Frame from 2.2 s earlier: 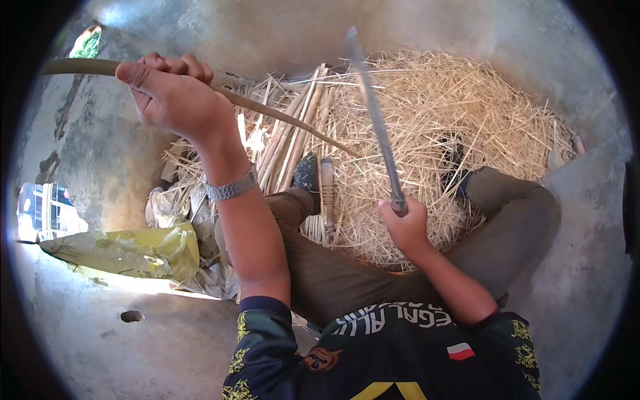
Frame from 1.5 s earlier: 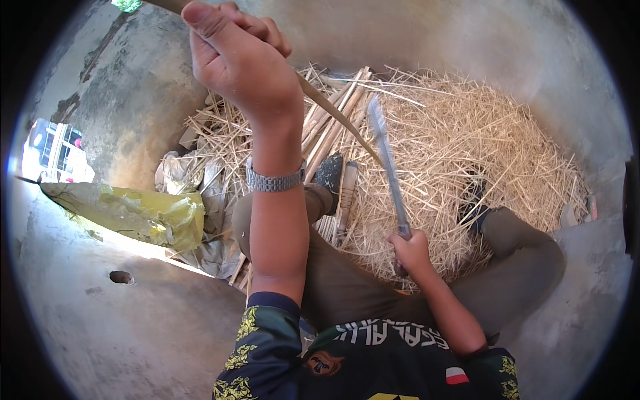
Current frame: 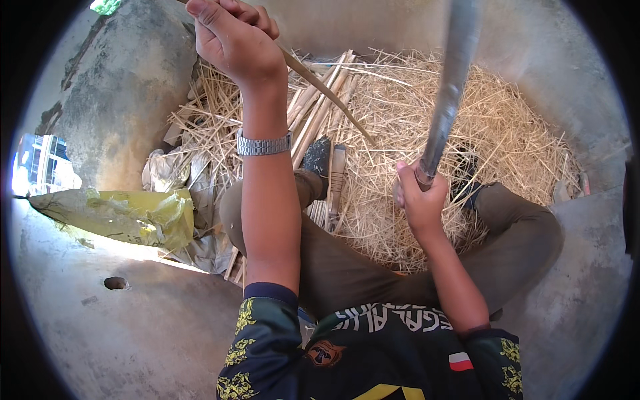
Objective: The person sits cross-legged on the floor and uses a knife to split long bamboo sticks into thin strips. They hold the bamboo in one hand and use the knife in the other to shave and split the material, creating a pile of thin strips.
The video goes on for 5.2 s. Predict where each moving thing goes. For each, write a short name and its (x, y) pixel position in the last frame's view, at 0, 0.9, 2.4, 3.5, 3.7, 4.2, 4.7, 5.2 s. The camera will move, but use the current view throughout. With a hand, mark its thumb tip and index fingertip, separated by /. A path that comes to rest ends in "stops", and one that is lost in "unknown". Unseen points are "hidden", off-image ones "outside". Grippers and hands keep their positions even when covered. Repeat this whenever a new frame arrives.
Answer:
long thin bamboo strip: (298, 67) (309, 58) (295, 61) (300, 61) (289, 61) (306, 54) (293, 57) (293, 61)
long steel machete: (445, 110) (379, 155) (381, 152) (370, 159) (384, 156) (377, 152) (372, 157) (369, 155)
left hand: (190, 4)/(240, 9) outside/(248, 4) outside/(230, 11) outside/(241, 16) (166, 9)/(222, 25) outside/(244, 13) (174, 2)/(228, 22) outside/(234, 21)
right hand: (400, 167)/(406, 184) (389, 195)/(393, 204) (391, 193)/(396, 201) (380, 202)/(384, 210) (387, 188)/(391, 199) (388, 200)/(393, 207) (378, 207)/(382, 217) (384, 202)/(390, 213)

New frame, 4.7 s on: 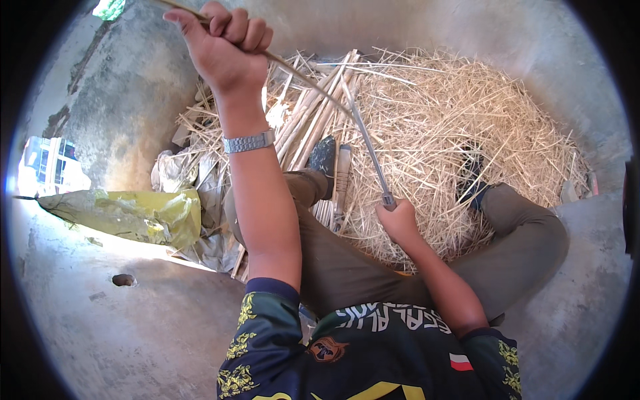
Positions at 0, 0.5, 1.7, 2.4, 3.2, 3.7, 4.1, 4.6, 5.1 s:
long thin bamboo strip: (282, 63) (282, 67) (278, 66) (298, 63) (292, 65) (292, 63) (301, 62) (306, 71) (315, 60)
long steel machete: (373, 157) (369, 155) (373, 131) (386, 109) (382, 153) (389, 161) (389, 157) (399, 133) (391, 162)
left hand: (163, 18)/(217, 33) (167, 15)/(223, 31) (163, 22)/(217, 35) (185, 2)/(239, 24) (179, 12)/(236, 29) (176, 12)/(232, 26) outside/(245, 19) outside/(234, 20) outside/(275, 3)
right hand: (379, 206)/(384, 216) (385, 202)/(391, 212) (392, 190)/(398, 202) (386, 184)/(395, 198) (393, 198)/(399, 204) (391, 193)/(393, 200) (393, 199)/(397, 204) (390, 185)/(394, 194) (388, 188)/(396, 194)

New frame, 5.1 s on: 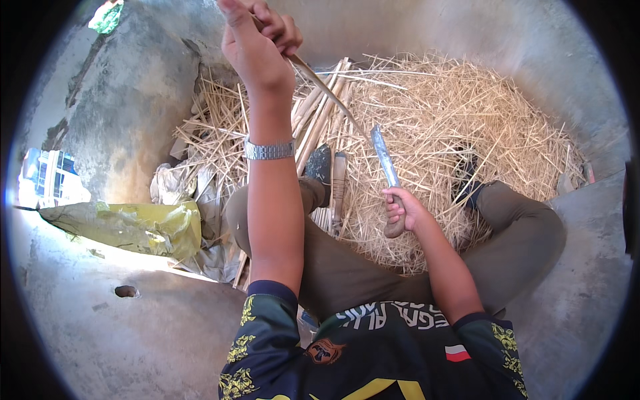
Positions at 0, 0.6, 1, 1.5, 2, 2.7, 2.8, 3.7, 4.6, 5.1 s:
long thin bamboo strip: (307, 71) (248, 101) (222, 112) (200, 165) (182, 161) (260, 70) (264, 70) (317, 68) (322, 77) (320, 80)
long steel machete: (386, 167) (384, 152) (399, 111) (374, 142) (429, 124) (431, 76) (431, 70) (435, 113) (414, 150) (415, 151)
left hand: (216, 2)/(268, 17) (43, 166)/(125, 113) (44, 237)/(69, 197) unknown
right hand: (384, 192)/(393, 198) (392, 193)/(394, 198) (396, 159)/(400, 170) (389, 179)/(389, 179) (416, 170)/(415, 176) (433, 142)/(436, 147) (434, 140)/(437, 147) (421, 197)/(423, 207) (412, 220)/(416, 226) (412, 224)/(413, 227)

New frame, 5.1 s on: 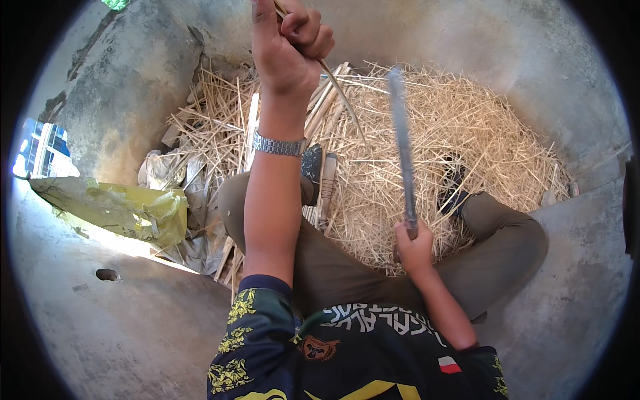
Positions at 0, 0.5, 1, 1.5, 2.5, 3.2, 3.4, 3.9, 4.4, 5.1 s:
long thin bamboo strip: (330, 75) (328, 78) (319, 75) (313, 76) (342, 84) (323, 74) (317, 84) (294, 75) (292, 72) (310, 86)
long steel machete: (405, 155) (378, 166) (383, 166) (390, 164) (407, 147) (388, 152) (452, 128) (374, 167) (365, 175) (435, 155)
left hand: outside/(284, 34) outside/(287, 36) (225, 4)/(273, 39) (223, 8)/(266, 42) outside/(301, 46) outside/(297, 40) (241, 3)/(281, 42) outside/(276, 21) (185, 2)/(238, 30) (172, 37)/(254, 28)
right hand: (398, 224)/(398, 228) (389, 225)/(393, 230) (390, 225)/(395, 231) (396, 222)/(398, 228) (398, 222)/(401, 228) (391, 219)/(399, 227) (403, 200)/(405, 205) (378, 219)/(373, 224) (360, 229)/(368, 228) (387, 205)/(394, 220)

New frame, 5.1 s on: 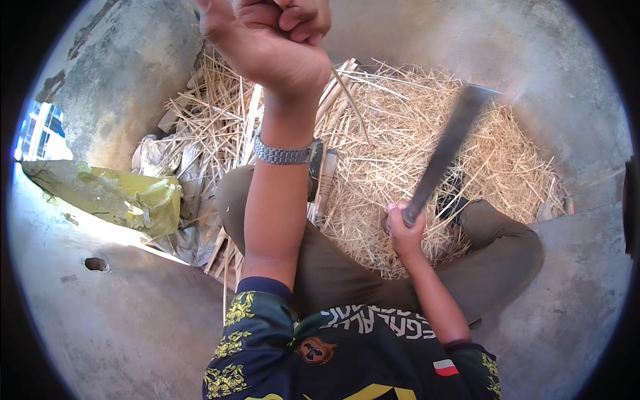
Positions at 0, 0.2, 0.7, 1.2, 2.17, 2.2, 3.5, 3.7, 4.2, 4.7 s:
long thin bamboo strip: (338, 79) (332, 69) (340, 77) (318, 77) (312, 73) (311, 74) (307, 74) (295, 59) (305, 60) (306, 60)
long steel machete: (441, 160) (372, 161) (467, 160) (399, 154) (408, 153) (380, 160) (368, 166) (391, 162) (373, 176) (382, 158)
left hand: (186, 6)/(281, 7) (170, 11)/(284, 9) outside/(299, 1) outside/(270, 4) outside/(259, 2) outside/(262, 1) (182, 5)/outside (152, 34)/(236, 4) (181, 8)/outside (175, 10)/outside
right hand: (390, 207)/(395, 222) (380, 215)/(386, 227) (400, 202)/(403, 218) (396, 210)/(401, 223) (384, 189)/(388, 203) (382, 196)/(385, 208) (376, 208)/(378, 214) (384, 199)/(385, 206) (379, 208)/(382, 215) (378, 197)/(380, 207)

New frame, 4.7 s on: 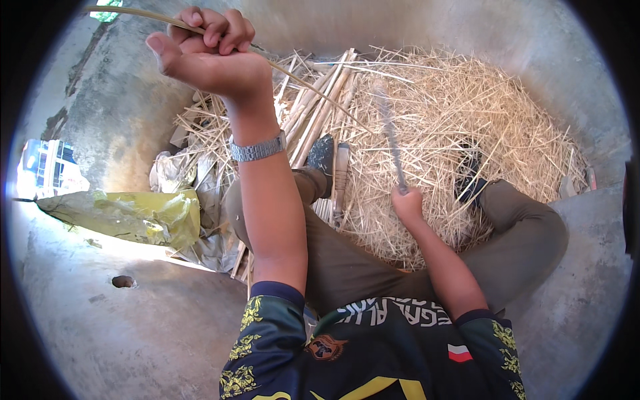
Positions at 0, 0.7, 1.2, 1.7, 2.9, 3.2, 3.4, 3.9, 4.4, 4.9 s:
long thin bamboo strip: (279, 67) (281, 70) (282, 69) (307, 72) (195, 148) (204, 107) (263, 61) (268, 64) (275, 70) (296, 65)
long steel machete: (394, 147) (391, 169) (387, 151) (383, 147) (414, 138) (409, 158) (408, 159) (408, 149) (365, 132) (369, 131)
left hand: (138, 54)/(208, 21) (153, 40)/(206, 21) (167, 28)/(202, 20) (302, 16)/(292, 44) unknown
right hand: (395, 188)/(397, 198) (399, 197)/(402, 203) (396, 193)/(401, 198) (384, 177)/(388, 180) (411, 174)/(412, 181) (409, 195)/(411, 198) (409, 196)/(410, 199) (409, 187)/(409, 191) (374, 180)/(375, 192) (374, 177)/(376, 185)

